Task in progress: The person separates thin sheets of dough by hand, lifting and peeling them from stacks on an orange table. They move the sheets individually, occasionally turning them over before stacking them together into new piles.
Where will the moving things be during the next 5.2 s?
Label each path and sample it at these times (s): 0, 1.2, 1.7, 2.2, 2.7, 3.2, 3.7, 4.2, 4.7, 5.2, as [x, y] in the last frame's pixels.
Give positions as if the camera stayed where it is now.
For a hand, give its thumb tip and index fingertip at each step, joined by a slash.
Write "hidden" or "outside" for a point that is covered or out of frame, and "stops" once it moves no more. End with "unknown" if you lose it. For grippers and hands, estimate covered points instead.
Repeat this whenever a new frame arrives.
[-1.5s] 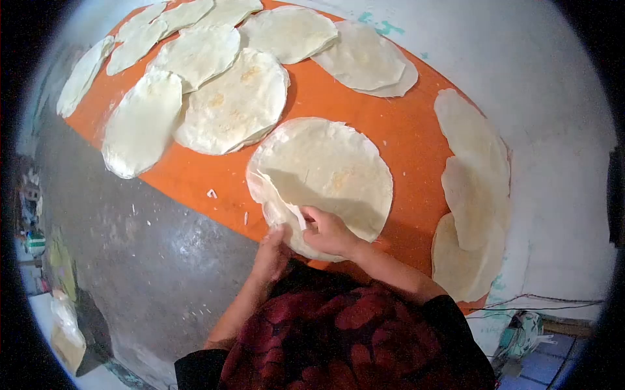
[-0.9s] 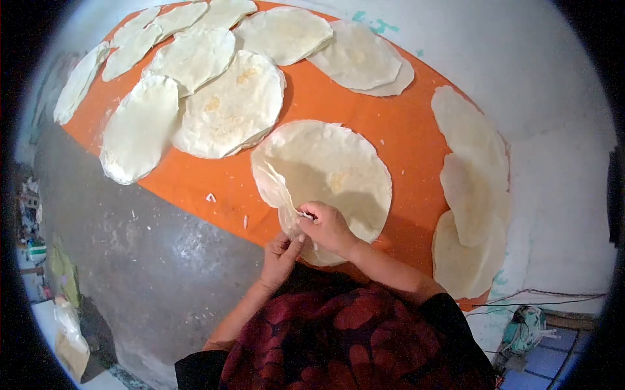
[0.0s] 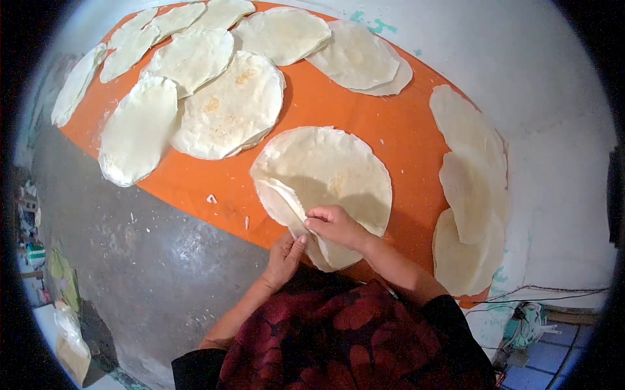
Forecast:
thin translucent dough sheet: [281, 210] [281, 221] [280, 221] [276, 219] [322, 205] [306, 190] [284, 187] stops
round cream dough sheet: [325, 192] [323, 190] [324, 189] [326, 187] [383, 141] [456, 97] [394, 196] [414, 165] [388, 208] [386, 205]
left hand: [304, 239]/[308, 231] [289, 229]/[297, 223] [280, 225]/[296, 222] [284, 232]/[291, 229] [267, 235]/[277, 234] [278, 233]/[286, 231] [289, 237]/[286, 231] [307, 189]/[340, 187] [343, 215]/[350, 208] [342, 221]/[347, 216]
right hand: [308, 223]/[308, 226] [318, 243]/[315, 228] [318, 245]/[318, 233] [314, 242]/[314, 216] [425, 107]/[417, 97] [508, 162]/[505, 150] [427, 237]/[423, 233] [493, 210]/[488, 203] [368, 231]/[373, 206] [363, 229]/[363, 212]

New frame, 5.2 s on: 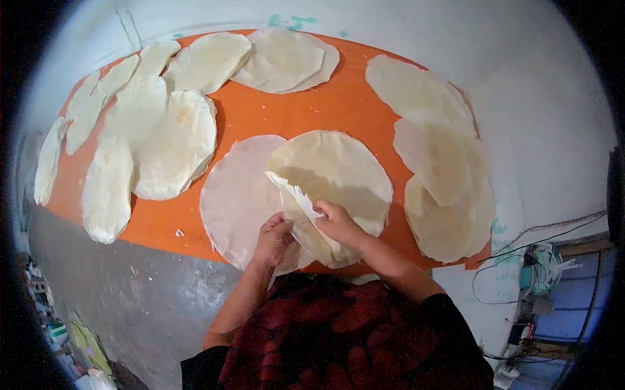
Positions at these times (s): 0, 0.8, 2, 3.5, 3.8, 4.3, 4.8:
thin translucent dough sheet: [246, 202] [246, 202] [246, 202] [246, 202] [270, 203] [291, 189] [385, 212]
round cream dough sheet: [332, 193] [433, 128] [327, 189] [388, 151] [397, 143] stops
thin pale dough sheet: [305, 234] [324, 198] hidden hidden hidden hidden hidden
left hand: [290, 221]/[295, 215] [272, 227]/[276, 224] [298, 221]/[308, 216] [224, 233]/[222, 233] [214, 256]/[207, 253] [238, 244]/[241, 241] [262, 246]/[263, 247]
right hand: [314, 223]/[311, 206] [482, 117]/[482, 113] [336, 265]/[347, 235] [394, 207]/[398, 193] [342, 199]/[348, 191] [349, 168]/[350, 171] [432, 212]/[450, 201]

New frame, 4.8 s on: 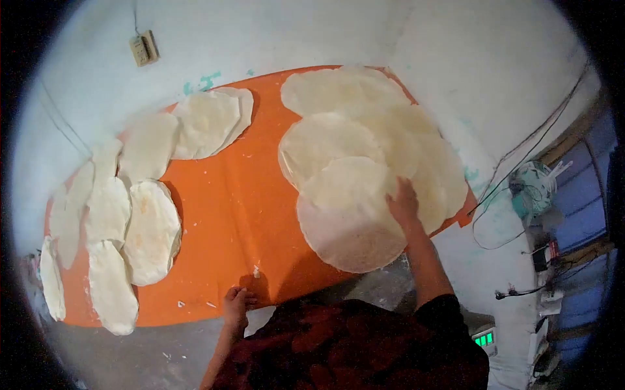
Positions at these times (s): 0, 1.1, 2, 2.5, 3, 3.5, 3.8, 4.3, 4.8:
thin translucent dough sheet: [352, 214] [335, 222] stops
small stack of dough sheets: [212, 123] [207, 121] [228, 207] [236, 205] [237, 203] [239, 204] [231, 181] [277, 86] [274, 98]
left hand: [245, 289]/[247, 290] [210, 286]/[194, 270] [210, 286]/[197, 273] [212, 288]/[198, 274] [211, 287]/[198, 274] [211, 286]/[198, 274] [211, 285]/[199, 273] [208, 284]/[197, 272] [206, 286]/[193, 274]
right hand: [386, 196]/[400, 178] [216, 133]/[220, 135] [272, 217]/[285, 213] [269, 185]/[271, 185] [272, 185]/[287, 175] [263, 169]/[270, 162] [246, 133]/[251, 132] [264, 115]/[266, 119] [162, 215]/[168, 216]

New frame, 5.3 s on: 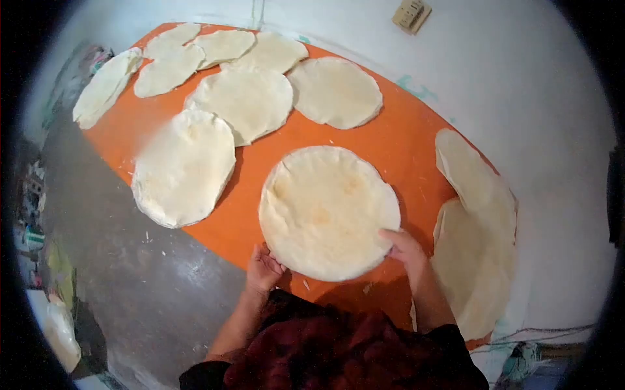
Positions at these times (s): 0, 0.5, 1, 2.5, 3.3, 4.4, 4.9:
dough sheet with browned spots: [329, 213] [353, 220] [353, 224] [438, 200] [451, 232] [444, 198] [444, 198]
thin translucent dough sheet: hidden hidden [304, 237] [328, 226] [329, 227] [387, 224] [425, 275]
left hand: [258, 240]/[278, 237] [303, 239]/[314, 235] [314, 248]/[317, 242] [280, 236]/[285, 235] [283, 239]/[285, 236] [354, 235]/[356, 226] [409, 276]/[407, 275]
right hand: [383, 230]/[376, 226] [323, 269]/[331, 242] [331, 258]/[332, 253] [430, 225]/[432, 224] [522, 194]/[516, 189] [450, 251]/[447, 253] [405, 305]/[399, 302]

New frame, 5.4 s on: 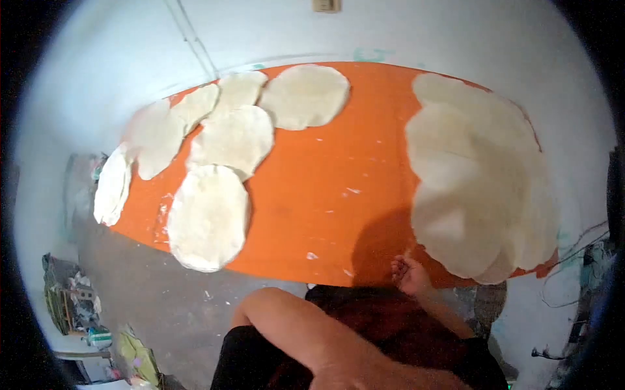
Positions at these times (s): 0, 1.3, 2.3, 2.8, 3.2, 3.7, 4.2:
round cream dough sheet: [304, 97] [298, 91] [302, 173] [284, 181] [293, 185] [305, 174] [423, 50]
thin translucent dough sheet: hidden hidden hidden hidden [273, 198] [292, 213] [305, 201]
right hand: [397, 254]/[389, 255] [319, 104]/[321, 107] [337, 147]/[340, 134] [287, 227]/[286, 204] [295, 230]/[288, 216] [343, 177]/[342, 177] [440, 43]/[442, 41]

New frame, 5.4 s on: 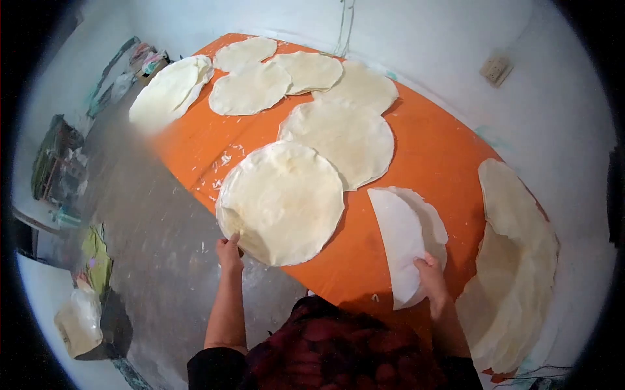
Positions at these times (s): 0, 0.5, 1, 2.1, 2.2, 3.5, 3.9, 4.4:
thin translucent dough sheet: [410, 244] [473, 221] [428, 190] [502, 198] stops
round cream dough sheet: [280, 203] [337, 151] [353, 232] [365, 231] [369, 230] [465, 300] [466, 304] [463, 305]
wrinkled pale dough sheets: hidden hidden hidden [314, 251] [313, 251] [343, 234] [350, 238] [356, 233]
left hand: [237, 233]/[235, 235] [323, 153]/[327, 140] [308, 256]/[311, 244] [316, 255]/[318, 245] [307, 249]/[309, 244] [288, 244]/[295, 240] [297, 252]/[303, 247] [320, 257]/[326, 258]
right hand: [416, 259]/[412, 253] [523, 222]/[519, 217] [406, 224]/[403, 218] [335, 257]/[340, 252] [350, 249]/[351, 247] [488, 329]/[488, 325] [497, 332]/[501, 327] [326, 277]/[331, 258]

